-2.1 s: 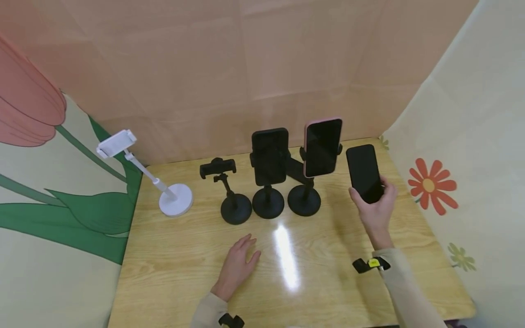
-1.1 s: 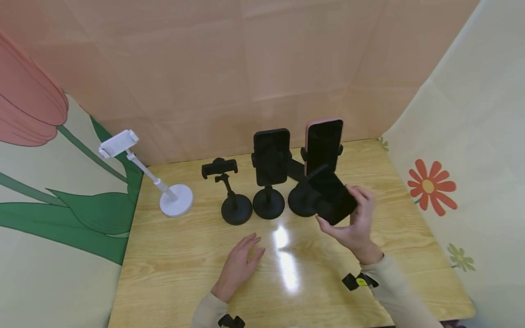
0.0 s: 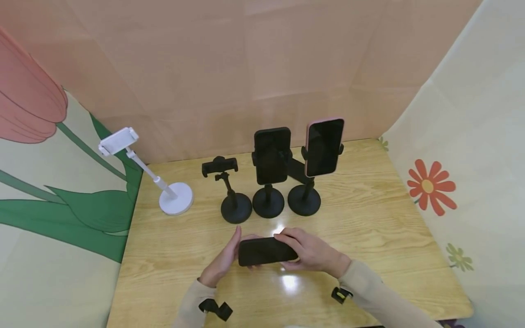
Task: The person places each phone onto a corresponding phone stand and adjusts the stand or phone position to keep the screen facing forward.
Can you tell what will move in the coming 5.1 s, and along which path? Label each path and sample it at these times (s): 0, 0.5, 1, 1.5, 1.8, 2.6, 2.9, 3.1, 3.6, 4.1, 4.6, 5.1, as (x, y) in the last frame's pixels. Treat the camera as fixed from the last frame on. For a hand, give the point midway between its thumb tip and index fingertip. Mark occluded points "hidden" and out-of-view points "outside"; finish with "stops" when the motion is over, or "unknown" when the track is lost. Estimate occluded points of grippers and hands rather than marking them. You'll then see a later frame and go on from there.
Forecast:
black smartphone: (268, 251) (266, 250) (262, 237) (264, 232) (265, 233) (266, 236) stops
left hand: (267, 233) (272, 242) (265, 238) (269, 238) (270, 240) (273, 244) (271, 242) (270, 240) (257, 226) (245, 212) (227, 194) (217, 176)
right hand: (292, 249) (289, 250) (294, 229) (291, 221) (289, 220) (288, 218) (288, 217) (289, 217) (290, 219) stops

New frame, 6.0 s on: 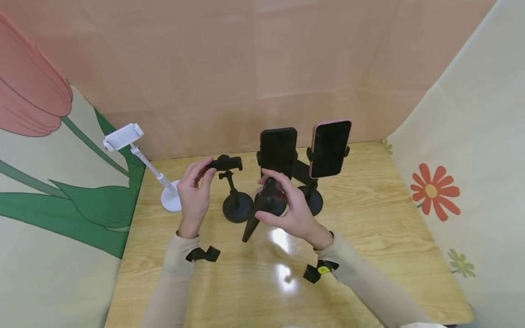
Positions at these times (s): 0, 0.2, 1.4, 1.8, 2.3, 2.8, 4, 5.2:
black smartphone: (261, 208) (256, 202) (229, 169) (223, 169) (220, 168) (222, 167) stops
black phone stand: (233, 190) (233, 190) (233, 193) (235, 201) (234, 203) stops
right hand: (273, 191) (265, 186) (237, 153) (231, 150) (225, 151) (228, 151) (230, 151) (243, 151)

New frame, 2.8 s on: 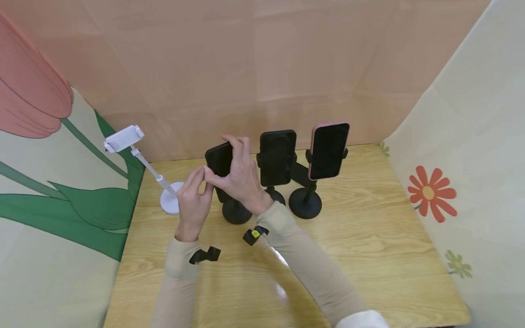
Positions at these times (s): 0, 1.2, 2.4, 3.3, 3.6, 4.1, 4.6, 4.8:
right hand: (228, 153) (230, 152) (243, 153) (252, 169) (252, 168) (253, 170) (252, 191) (255, 200)

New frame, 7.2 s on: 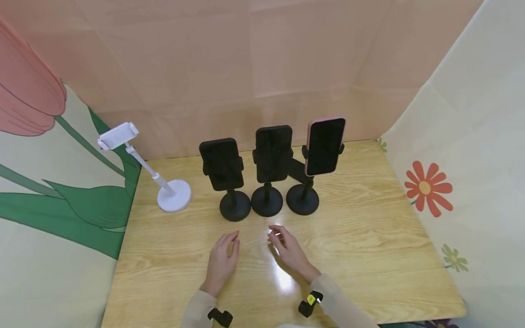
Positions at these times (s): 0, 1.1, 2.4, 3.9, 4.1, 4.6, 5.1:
white phone stand: (147, 167) (147, 167) (152, 170) (175, 178) (178, 180) (180, 183) (180, 184)
left hand: (252, 236) (209, 214) (202, 212) (214, 223) (215, 225) stops
right hand: (283, 231) (285, 241) stops

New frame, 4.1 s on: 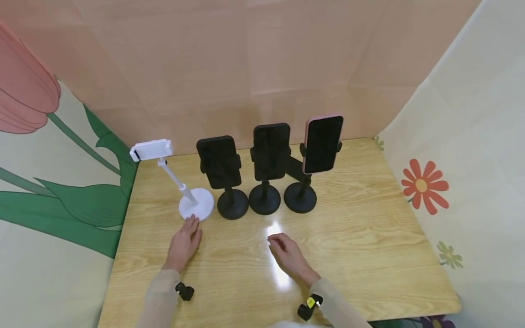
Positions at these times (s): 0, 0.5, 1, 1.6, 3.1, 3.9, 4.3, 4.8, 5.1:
left hand: (213, 224) (214, 227) (212, 228) (214, 228) (233, 232) (242, 236) (244, 236) (247, 238) (248, 240)
right hand: (282, 241) (283, 241) (283, 241) (282, 241) (328, 177) (313, 166) (313, 167) (318, 172) (320, 169)

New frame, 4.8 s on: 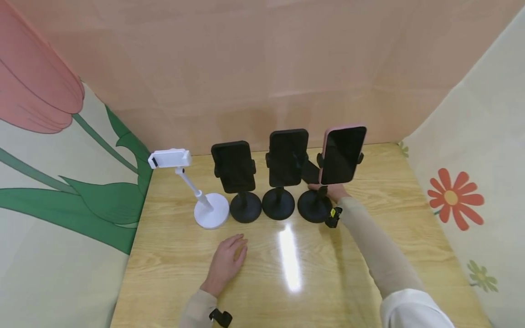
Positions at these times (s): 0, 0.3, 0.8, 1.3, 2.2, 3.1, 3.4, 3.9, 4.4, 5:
black smartphone with blue side button: (311, 171) (312, 166) (353, 182) (396, 152) (331, 205) (278, 258) (277, 261) (276, 260) (274, 249) (274, 244)
left hand: (260, 244) (260, 246) (265, 248) (270, 248) (289, 242) (282, 241) (285, 250) (279, 255) (284, 253) (286, 248)
right hand: (335, 177) (337, 175) (358, 183) (405, 168) (354, 215) (309, 255) (307, 257) (307, 253) (309, 230) (301, 223)

